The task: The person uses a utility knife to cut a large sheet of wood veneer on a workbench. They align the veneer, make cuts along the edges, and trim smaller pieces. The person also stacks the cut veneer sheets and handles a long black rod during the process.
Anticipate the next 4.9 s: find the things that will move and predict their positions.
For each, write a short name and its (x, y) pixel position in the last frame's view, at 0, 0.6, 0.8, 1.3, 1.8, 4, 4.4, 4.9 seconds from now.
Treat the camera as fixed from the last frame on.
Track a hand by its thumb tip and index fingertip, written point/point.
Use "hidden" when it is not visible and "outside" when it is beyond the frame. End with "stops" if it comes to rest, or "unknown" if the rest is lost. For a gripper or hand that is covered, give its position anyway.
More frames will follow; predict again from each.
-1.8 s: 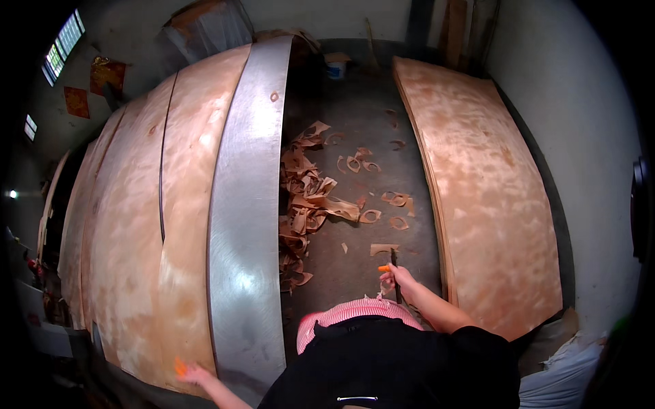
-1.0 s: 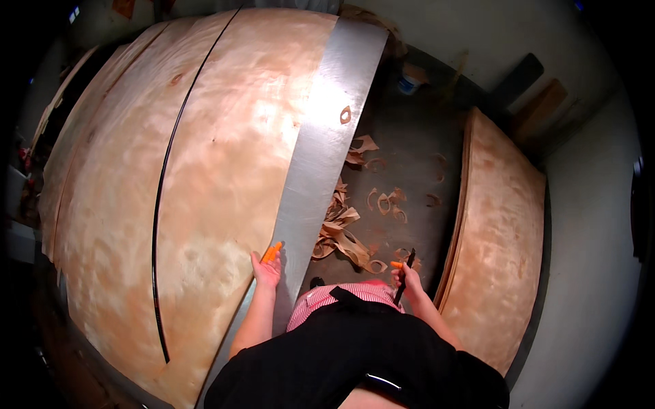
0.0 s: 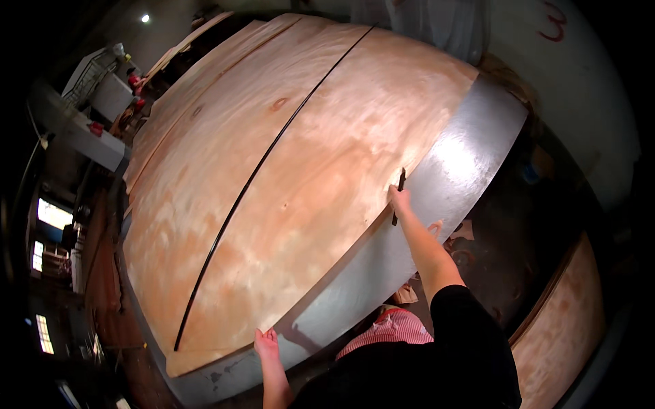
black utility knife: (398, 194) (422, 287) (432, 294) (431, 287) (402, 234) (361, 205) hidden hidden
large veneer sheet with a knot hole: (266, 169) (282, 238) (277, 242) (281, 191) (281, 191) (257, 195) (145, 368) (145, 368)
long black rod: (254, 172) (254, 172) (254, 172) (254, 172) (304, 214) (124, 358) stops
left hand: (254, 330)/(260, 326) (279, 379)/(285, 374) (293, 379)/(301, 375) (292, 357)/(307, 361) (253, 276)/(266, 276) (263, 254)/(248, 247) (332, 318)/(328, 313) (339, 390)/(337, 391)
right hand: (390, 187)/(390, 194) (418, 277)/(418, 281) (426, 283)/(426, 287) (425, 280)/(421, 283) (396, 237)/(393, 238) (367, 207)/(355, 193) (399, 264)/(389, 258) (374, 275)/(375, 274)

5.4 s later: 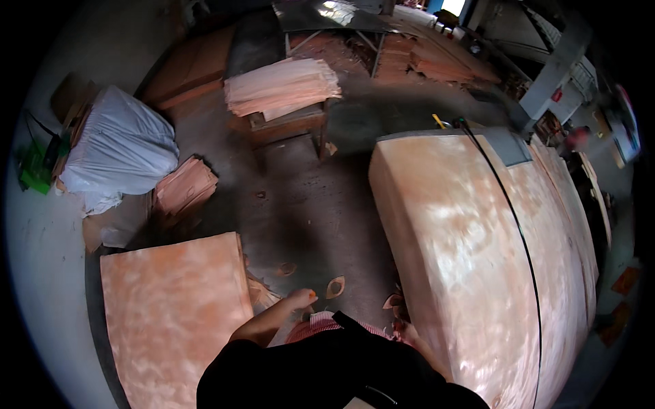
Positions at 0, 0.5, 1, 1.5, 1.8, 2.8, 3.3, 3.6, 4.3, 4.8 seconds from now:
black utility knife: hidden hidden hidden hidden (336, 137) (299, 93) (315, 114) (318, 117) (319, 116) (312, 73)
bunch of small veneer sheets: (283, 88) (283, 88) (283, 88) (283, 88) (283, 88) (282, 66) (277, 85) stops
left hand: (317, 299)/(312, 298) (269, 275)/(267, 280) (272, 193)/(271, 197) (278, 94)/(278, 88) (280, 88)/(282, 84) (264, 74)/(261, 75) (278, 97)/(277, 89) (279, 94)/(279, 81) (280, 95)/(280, 84) (268, 83)/(263, 75)
right hand: (397, 326)/(394, 325) (376, 245)/(374, 246) (363, 182)/(361, 183) (349, 152)/(349, 157) (332, 136)/(333, 141) (299, 94)/(301, 90) (316, 115)/(315, 113) (318, 118)/(319, 116) (319, 117)/(319, 116) (310, 73)/(308, 74)

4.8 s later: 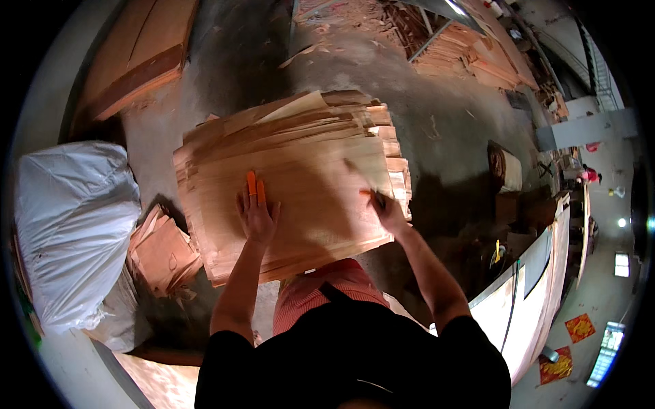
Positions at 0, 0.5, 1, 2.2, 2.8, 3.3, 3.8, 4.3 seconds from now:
black utility knife: (377, 199) (291, 95) (306, 98) (351, 91) (329, 90) (324, 88) (314, 96) (362, 87)
narrow veneer strip: hidden hidden (259, 113) (328, 69) (334, 101) (313, 95) (301, 91) (349, 67)
right hand: (371, 200)/(365, 193) (299, 100)/(296, 96) (305, 102)/(301, 96) (341, 84)/(342, 88) (323, 94)/(329, 102) (320, 99)/(325, 95) (315, 106)/(321, 100) (349, 82)/(354, 83)

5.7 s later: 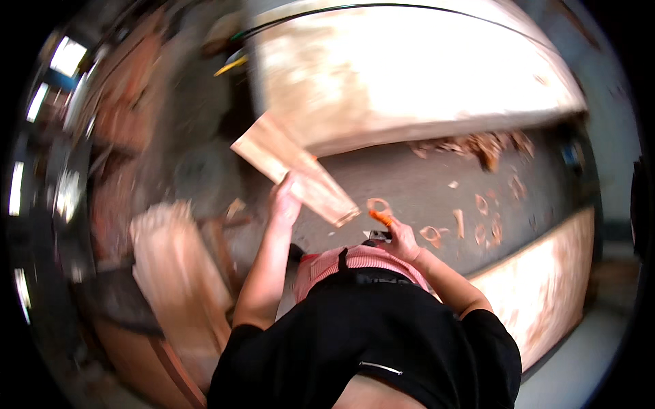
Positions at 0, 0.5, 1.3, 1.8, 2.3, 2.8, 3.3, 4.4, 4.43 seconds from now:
black utility knife: (380, 235) (507, 198) (563, 176) (561, 122) (546, 93) (546, 98) (532, 90) (532, 77) (533, 77)
narrow veneer strip: (295, 171) (475, 187) (545, 157) (546, 117) (531, 88) (532, 88) (531, 88) (532, 83) (532, 83)
left hand: (290, 175)/(296, 167) (462, 177)/(465, 180) (542, 137)/(538, 136) (542, 104)/(538, 103) (531, 82)/(528, 77) (530, 83)/(525, 74) (528, 84)/(525, 77) (535, 85)/(529, 74) (535, 85)/(529, 74)
right hand: (374, 240)/(375, 216) (499, 197)/(511, 184) (560, 171)/(559, 172) (559, 122)/(558, 123) (544, 93)/(545, 97) (551, 102)/(546, 99) (539, 94)/(536, 95) (535, 80)/(532, 82) (535, 81)/(532, 82)

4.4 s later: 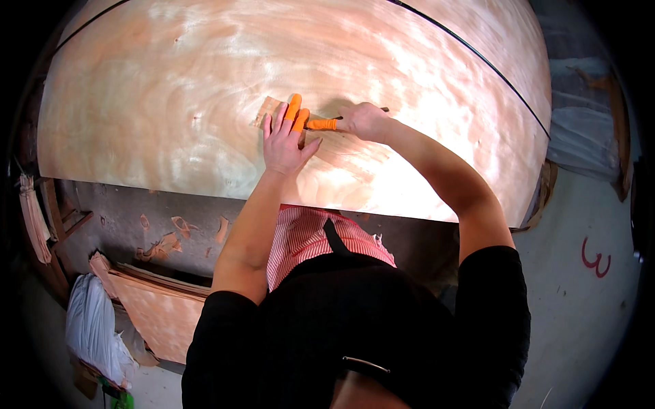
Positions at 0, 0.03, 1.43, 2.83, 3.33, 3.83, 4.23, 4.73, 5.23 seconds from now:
black utility knife: (353, 116) (354, 117) (368, 180) (284, 278) hidden hidden hidden hidden (217, 248)
narrow veneer strip: (319, 131) (319, 131) (327, 144) (236, 293) stops
left hand: (317, 139)/(306, 112) (317, 139)/(306, 112) (315, 139)/(304, 109) (133, 222)/(131, 211) unknown
right hand: (349, 126)/(338, 127) (349, 127)/(339, 127) (369, 190)/(369, 173) (280, 280)/(282, 270) (237, 270)/(237, 263) (218, 261)/(223, 257) (209, 256)/(210, 247) stops

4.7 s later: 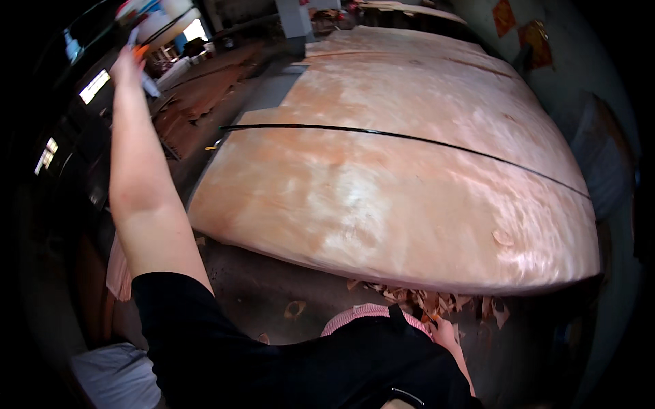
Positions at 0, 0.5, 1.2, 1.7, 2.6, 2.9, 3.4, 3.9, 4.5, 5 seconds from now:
black utility knife: hidden (438, 317) (491, 289) (518, 258) (513, 264) (521, 263) (492, 243) (497, 254) (492, 252) (504, 240)
white tape strip: (143, 72) (312, 201) (485, 279) (511, 256) (508, 261) (516, 263) (485, 243) (488, 248) (488, 249) (497, 238)
left hand: (127, 47)/(133, 47) (316, 179)/(317, 187) (489, 271)/(484, 267) (503, 264)/(506, 244) (501, 269)/(506, 251) (499, 264)/(501, 246) (483, 251)/(482, 234) (483, 260)/(487, 242) (484, 264)/(489, 245) (491, 248)/(492, 233)
right hand: (429, 324)/(430, 320) (433, 321)/(432, 320) (484, 292)/(482, 293) (514, 260)/(511, 262) (512, 270)/(511, 272) (519, 267)/(515, 269) (487, 248)/(485, 252) (490, 255)/(488, 257) (489, 259)/(487, 262) (499, 244)/(497, 246)

